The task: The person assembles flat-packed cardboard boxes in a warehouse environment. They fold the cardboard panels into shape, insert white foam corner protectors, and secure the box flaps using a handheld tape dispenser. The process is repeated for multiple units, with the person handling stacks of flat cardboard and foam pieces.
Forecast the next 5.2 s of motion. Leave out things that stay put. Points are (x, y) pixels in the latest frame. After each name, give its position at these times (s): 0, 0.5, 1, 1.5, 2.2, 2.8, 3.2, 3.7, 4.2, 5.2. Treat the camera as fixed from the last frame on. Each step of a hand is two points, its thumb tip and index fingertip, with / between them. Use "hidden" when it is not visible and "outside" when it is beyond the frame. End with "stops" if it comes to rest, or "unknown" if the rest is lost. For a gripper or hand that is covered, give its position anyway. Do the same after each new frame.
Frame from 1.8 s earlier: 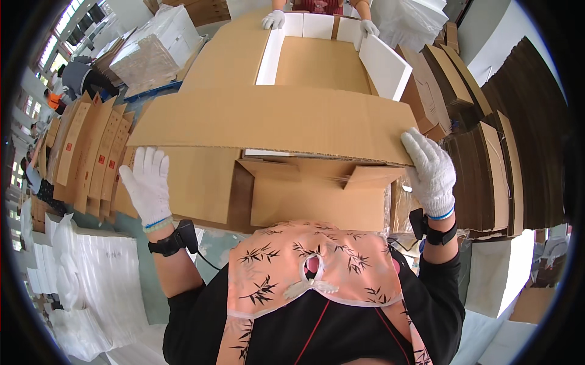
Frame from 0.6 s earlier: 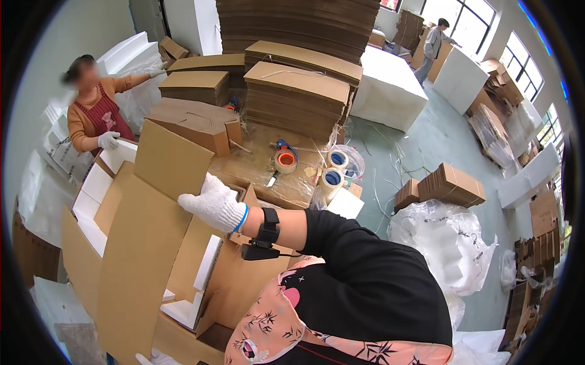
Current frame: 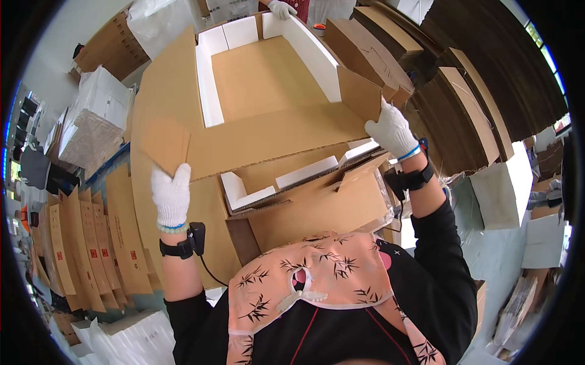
long cardboard insert with end flaps: (274, 137) (301, 164) (295, 182) (279, 173) (287, 327) stops
white foam sheet: hidden hidden hidden hidden hidden outside (244, 138) (261, 112) (257, 104) (284, 115)
large foam-lined cardboard box: (265, 100) (265, 100) (265, 100) (265, 100) (265, 100) (265, 100) (265, 100) (265, 100) (265, 100) (252, 132)
left hand: (181, 162)/(170, 144) (240, 172)/(236, 169) (253, 193)/(238, 195) outside outside outside (288, 299)/(282, 287) (271, 194)/(257, 180) (250, 218)/(244, 204) (238, 307)/(231, 303)
right hand: (372, 121)/(372, 97) (352, 144)/(356, 139) (332, 151)/(339, 151) (329, 137)/(329, 130) (261, 350)/(248, 345) outside (365, 173)/(357, 160) (338, 157)/(325, 145) (300, 171)/(276, 175) (359, 129)/(348, 113)

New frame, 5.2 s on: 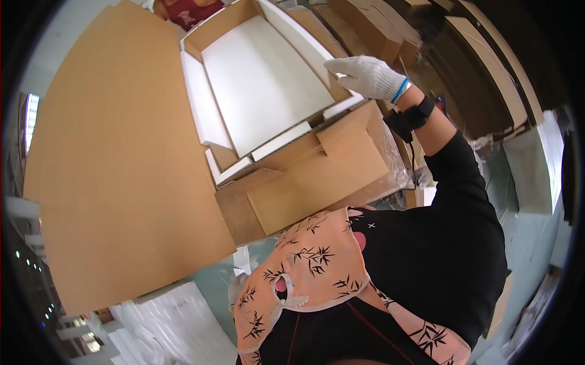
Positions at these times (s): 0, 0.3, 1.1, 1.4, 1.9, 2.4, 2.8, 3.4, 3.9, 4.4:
large foam-lined cardboard box: (247, 105) (213, 106) (127, 116) hidden hidden hidden hidden hidden hidden hidden
right hand: (345, 84)/(330, 69) (417, 183)/(416, 174) (390, 280)/(390, 278) (419, 276)/(418, 273) (450, 257)/(448, 256) (486, 220)/(482, 218) (508, 216)/(506, 214) (517, 217)/(515, 217) (558, 132)/(557, 128) unknown

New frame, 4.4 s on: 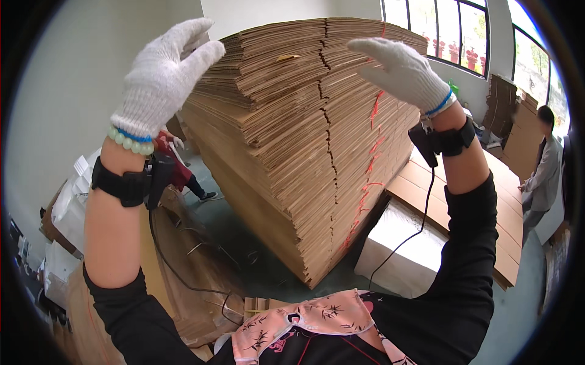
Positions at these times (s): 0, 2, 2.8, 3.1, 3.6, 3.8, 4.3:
bundle of flat cardboard boxes: (302, 33) (292, 34) (299, 19) (280, 11) (187, 35) (146, 66) (178, 90)
left hand: (220, 51)/(207, 28) (281, 52)/(320, 10) (276, 25)/(265, 4) (257, 7)/outside (105, 79)/(95, 56) (79, 125)/(70, 101) (79, 183)/(56, 139)
right hand: (363, 71)/(355, 45) (332, 33)/outside (325, 25)/outside (315, 16)/outside (199, 37)/(191, 14) (141, 74)/(133, 61) (190, 92)/(149, 55)

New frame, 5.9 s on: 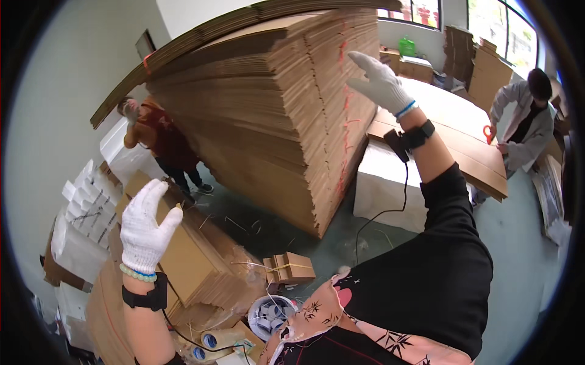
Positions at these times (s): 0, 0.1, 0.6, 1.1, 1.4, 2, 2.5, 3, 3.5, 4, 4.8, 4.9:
bundle of flat cardboard boxes: (233, 23) (233, 23) (295, 3) (247, 16) (222, 27) (174, 62) (187, 51) (201, 48) (196, 53) (191, 57) (132, 196) (123, 215)
red plastic string: (146, 64) (146, 64) (145, 62) (144, 61) hidden hidden hidden hidden hidden hidden (138, 66) (125, 86)
left hand: (171, 216)/(157, 189) (199, 178)/(189, 145) (312, 28)/outside (182, 202)/(155, 182) (156, 301)/(134, 296) (153, 244)/(116, 228) (167, 75)/(162, 42) (98, 146)/(82, 140) (147, 65)/(170, 78) (205, 58)/(170, 40) (122, 315)/(123, 301) (123, 337)/(125, 325)
right hand: (346, 83)/(348, 54) (385, 66)/(393, 47) (375, 9)/outside (366, 8)/outside (307, 6)/outside (136, 153)/(130, 147) (373, 14)/(378, 10) outside outside outside (149, 76)/(139, 86) (122, 102)/(120, 106)

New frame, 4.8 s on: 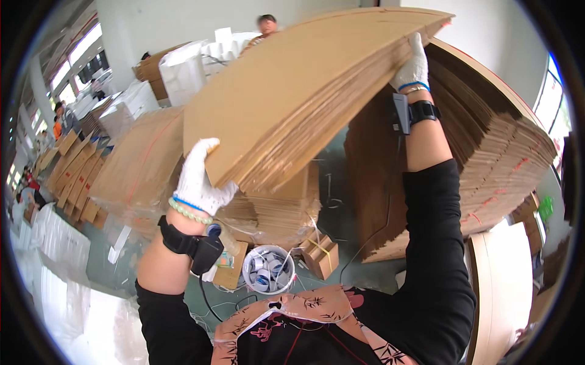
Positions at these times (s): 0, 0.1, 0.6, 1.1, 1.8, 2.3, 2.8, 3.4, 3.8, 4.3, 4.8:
bundle of flat cardboard boxes: (302, 87) (282, 89) (210, 97) (170, 116) (146, 130) (153, 160) (156, 177) (160, 178) (148, 175) stops
red plastic string: (384, 11) (341, 13) (147, 60) (104, 97) (118, 104) (148, 137) (170, 167) (144, 167) (138, 170) stops
small cardboard tag: hidden hidden hidden hidden (170, 91) (149, 136) (138, 164) (142, 167) (136, 164) (132, 165) (131, 165)
left hand: (215, 139)/(228, 133) (185, 153)/(199, 148) (95, 166)/(105, 160) (84, 184)/(91, 181) (73, 190)/(81, 189) (80, 198)/(86, 198) (84, 194)/(90, 196) (87, 194)/(92, 198) (119, 216)/(126, 219) (124, 221)/(127, 224) (134, 214)/(135, 214)
right hand: (415, 32)/(396, 28) (381, 24)/(371, 24) (229, 37)/(234, 45) (139, 103)/(149, 98) (117, 147)/(120, 145) (101, 185)/(107, 187) (124, 219)/(128, 216) (134, 219)/(137, 224) (127, 217)/(130, 221) (130, 224)/(132, 227) (142, 239)/(150, 239)

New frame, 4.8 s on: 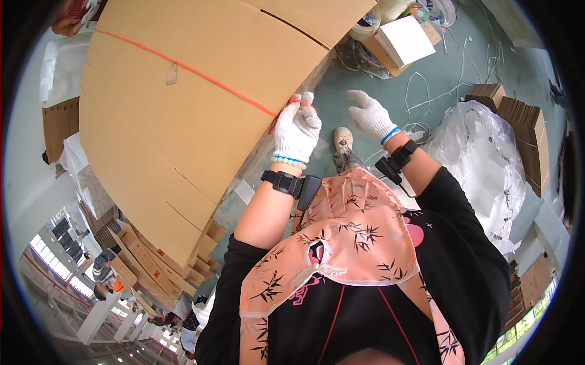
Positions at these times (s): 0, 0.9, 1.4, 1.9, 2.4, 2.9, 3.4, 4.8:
red plastic string: (192, 70) (197, 84) (470, 51) outside outside outside outside outside
small cardboard tag: (172, 74) (170, 84) (234, 19) outside outside outside outside (333, 17)
left hand: (293, 103)/(298, 98) (298, 161)/(294, 159) (387, 213)/(397, 189) (276, 198)/(270, 185) (271, 166)/(262, 157) (264, 13)/(255, 6) (300, 0)/(299, 0) (206, 165)/(194, 160)
right hand: (351, 108)/(348, 96) (285, 149)/(277, 154) (537, 214)/(535, 206) (439, 173)/(444, 166) outside outside outside (280, 77)/(262, 62)

